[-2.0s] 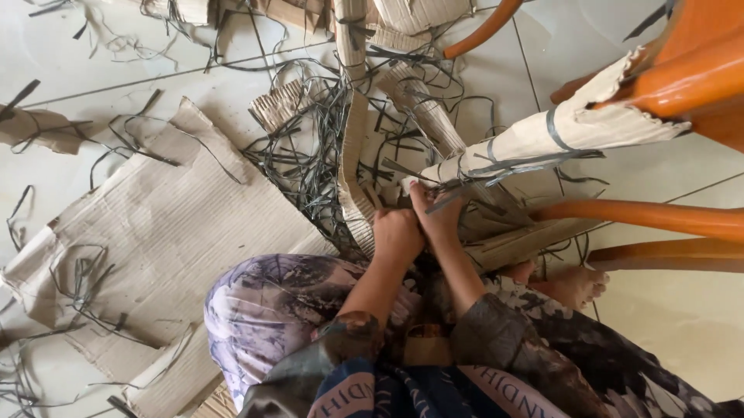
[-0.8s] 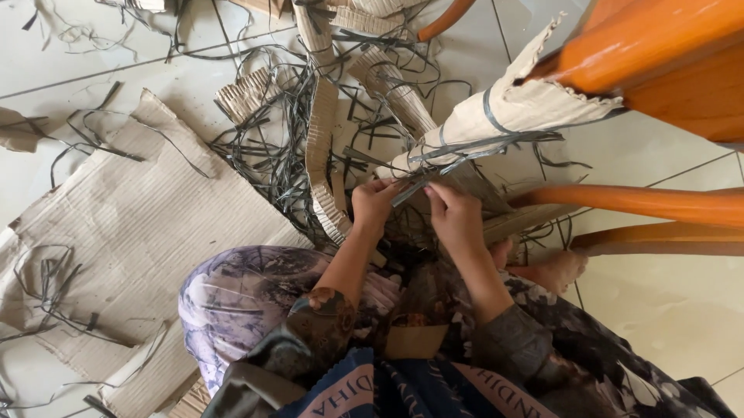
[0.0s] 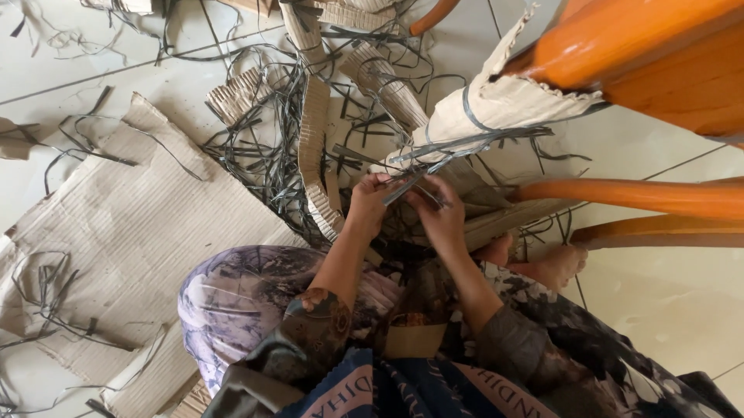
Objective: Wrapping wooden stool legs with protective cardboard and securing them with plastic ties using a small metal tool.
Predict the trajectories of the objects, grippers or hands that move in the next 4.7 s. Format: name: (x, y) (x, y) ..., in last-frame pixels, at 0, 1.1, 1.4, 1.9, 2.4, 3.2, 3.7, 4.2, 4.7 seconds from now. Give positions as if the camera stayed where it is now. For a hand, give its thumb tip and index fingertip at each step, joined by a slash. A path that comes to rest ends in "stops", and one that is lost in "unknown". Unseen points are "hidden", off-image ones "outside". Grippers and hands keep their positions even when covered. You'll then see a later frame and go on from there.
dark grey plastic tie: (405, 183) (404, 182) (406, 183) (407, 182) (402, 182) (395, 181) (383, 182) (403, 183) (405, 177)
left hand: (401, 181)/(392, 180) (392, 187)/(384, 186) (391, 189)/(388, 191) (396, 189)/(398, 196) (400, 196)/(392, 179) (379, 183)/(380, 194) (327, 174)/(336, 193) (382, 181)/(378, 193) (393, 183)/(395, 191)
right hand: (407, 196)/(424, 179) (411, 181)/(414, 188) (406, 180)/(408, 183) (402, 180)/(410, 177) (406, 187)/(414, 181) (410, 184)/(415, 179) (409, 187)/(414, 182) (418, 169)/(429, 157) (404, 175)/(409, 174)

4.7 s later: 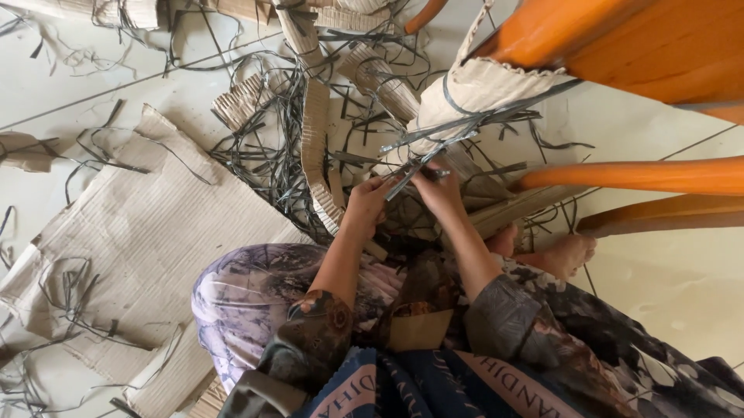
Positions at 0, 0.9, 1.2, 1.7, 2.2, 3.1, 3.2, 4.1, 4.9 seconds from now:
left hand: (393, 179)/(395, 187) (390, 178)/(392, 181) (386, 178)/(389, 178) (388, 180)/(385, 181) (388, 178)/(386, 169) (392, 179)/(386, 176) stops
right hand: (404, 171)/(409, 170) (435, 159)/(437, 162) (464, 146)/(462, 150) (410, 173)/(407, 160) (419, 169)/(422, 169) (449, 193)/(448, 184) (456, 179)/(465, 154) (407, 182)/(407, 176) (400, 187)/(401, 179)

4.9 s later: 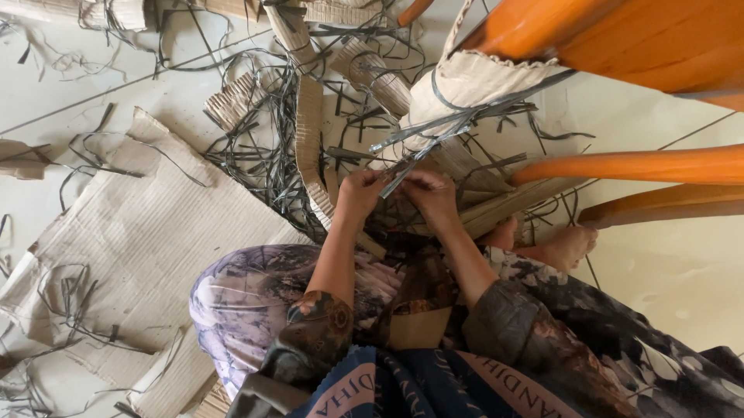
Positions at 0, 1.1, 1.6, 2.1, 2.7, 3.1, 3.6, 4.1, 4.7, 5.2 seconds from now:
folded corrugated cardboard strip: (505, 207) (505, 207) (505, 207) (505, 207) (505, 207) (505, 207) (505, 207) (505, 207) (505, 207) (497, 189)
left hand: (381, 181)/(383, 178) (380, 181)/(381, 178) (369, 177)/(374, 185) (383, 178)/(380, 178) (370, 168)/(373, 173) (369, 192)/(371, 170) (390, 214)/(399, 214) (403, 217)/(407, 210) (406, 229)/(405, 218) (413, 202)/(416, 187)
right hand: (397, 184)/(399, 176) (391, 181)/(388, 175) (390, 187)/(388, 174) (392, 178)/(393, 179) (406, 164)/(408, 164) (452, 204)/(449, 194) (422, 215)/(414, 196) (430, 207)/(431, 201) (424, 218)/(426, 201) (437, 202)/(443, 178)

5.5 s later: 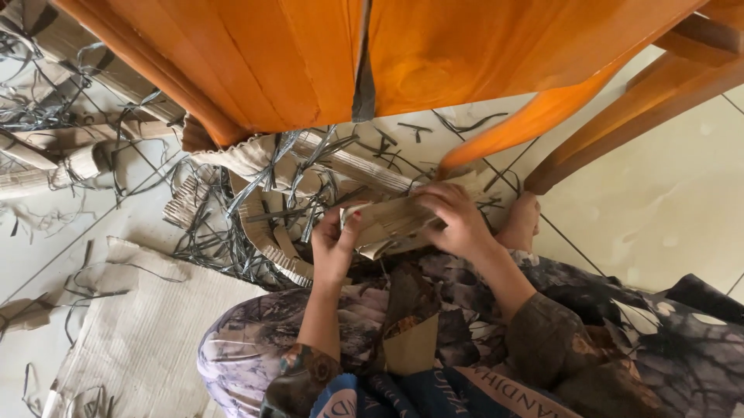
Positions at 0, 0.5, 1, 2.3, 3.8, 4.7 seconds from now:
folded corrugated cardboard strip: (401, 218) (460, 177) (430, 200) (436, 245) (388, 315) (558, 124)
dark grey plastic tie: hidden (447, 221) (436, 225) (452, 250) (457, 201) (543, 147)
left hand: (358, 220)/(362, 209) (365, 220)/(357, 202) (391, 237)/(368, 203) (457, 260)/(444, 222) (445, 209)/(460, 227) (529, 148)/(493, 127)
right hand: (414, 218)/(414, 199) (452, 180)/(459, 181) (418, 221)/(425, 211) (640, 184)/(639, 162) (555, 217)/(557, 187) (584, 124)/(586, 136)

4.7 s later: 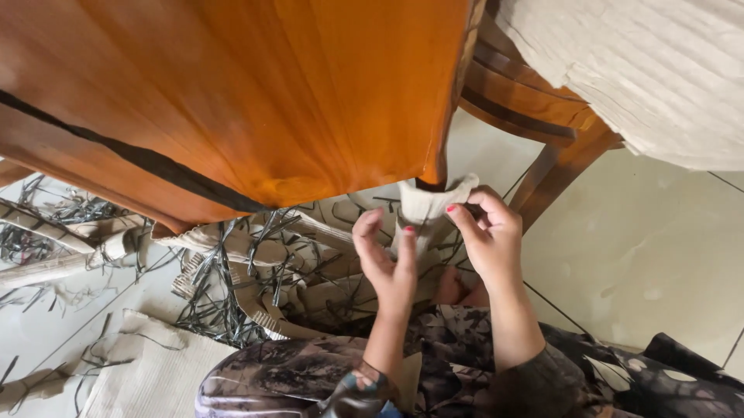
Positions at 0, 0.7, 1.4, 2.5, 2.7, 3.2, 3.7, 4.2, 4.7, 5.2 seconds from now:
folded corrugated cardboard strip: (430, 204) (425, 185) (419, 175) (413, 177) (405, 176) (407, 174) (402, 175) (409, 181) stops
dark grey plastic tie: (421, 223) (445, 218) hidden (452, 234) (449, 218) (459, 220) (470, 195) (426, 210) (433, 205) (423, 205)
left hand: (412, 224)/(377, 210) (433, 206)/(410, 205) (394, 180)/(410, 185) (434, 200)/(441, 198) (420, 195)/(429, 190) (426, 194)/(434, 182) (427, 197)/(435, 186) (417, 201)/(432, 207) (430, 221)/(438, 225) (419, 215)/(424, 218)
right hand: (448, 204)/(456, 212) (506, 197)/(509, 184) (397, 182)/(416, 149) (440, 189)/(444, 162) (429, 192)/(434, 166) (437, 218)/(436, 213) (454, 206)/(441, 182) (430, 187)/(432, 196) (446, 209)/(436, 208) (441, 205)/(452, 210)

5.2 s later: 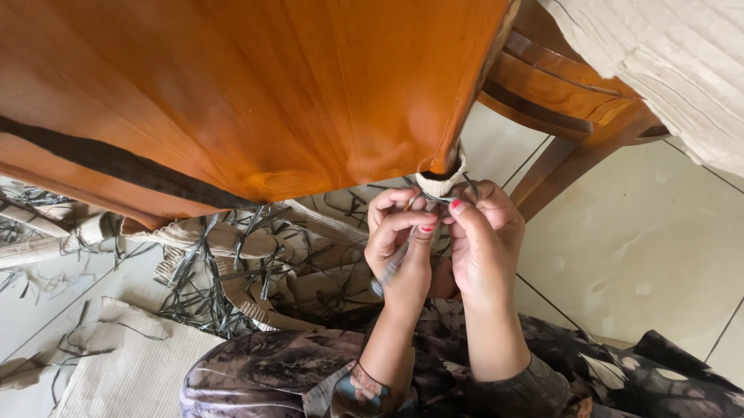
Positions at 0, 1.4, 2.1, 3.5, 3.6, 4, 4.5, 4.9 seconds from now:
dark grey plastic tie: (432, 202) (435, 205) (448, 196) (456, 199) (466, 202) (440, 231) (429, 238) (427, 215)
left hand: (429, 213)/(435, 216) (420, 218)/(425, 221) (357, 191)/(380, 205) (439, 204)/(438, 210) (438, 204)/(440, 207) (442, 215)/(451, 202) (444, 214)/(463, 213) (443, 217)/(435, 205)
right hand: (451, 201)/(463, 207) (477, 200)/(481, 201) (477, 198)/(483, 199) (465, 184)/(479, 193) (477, 220)/(492, 220) (422, 258)/(427, 257) (447, 217)/(457, 200) (452, 207)/(446, 214)

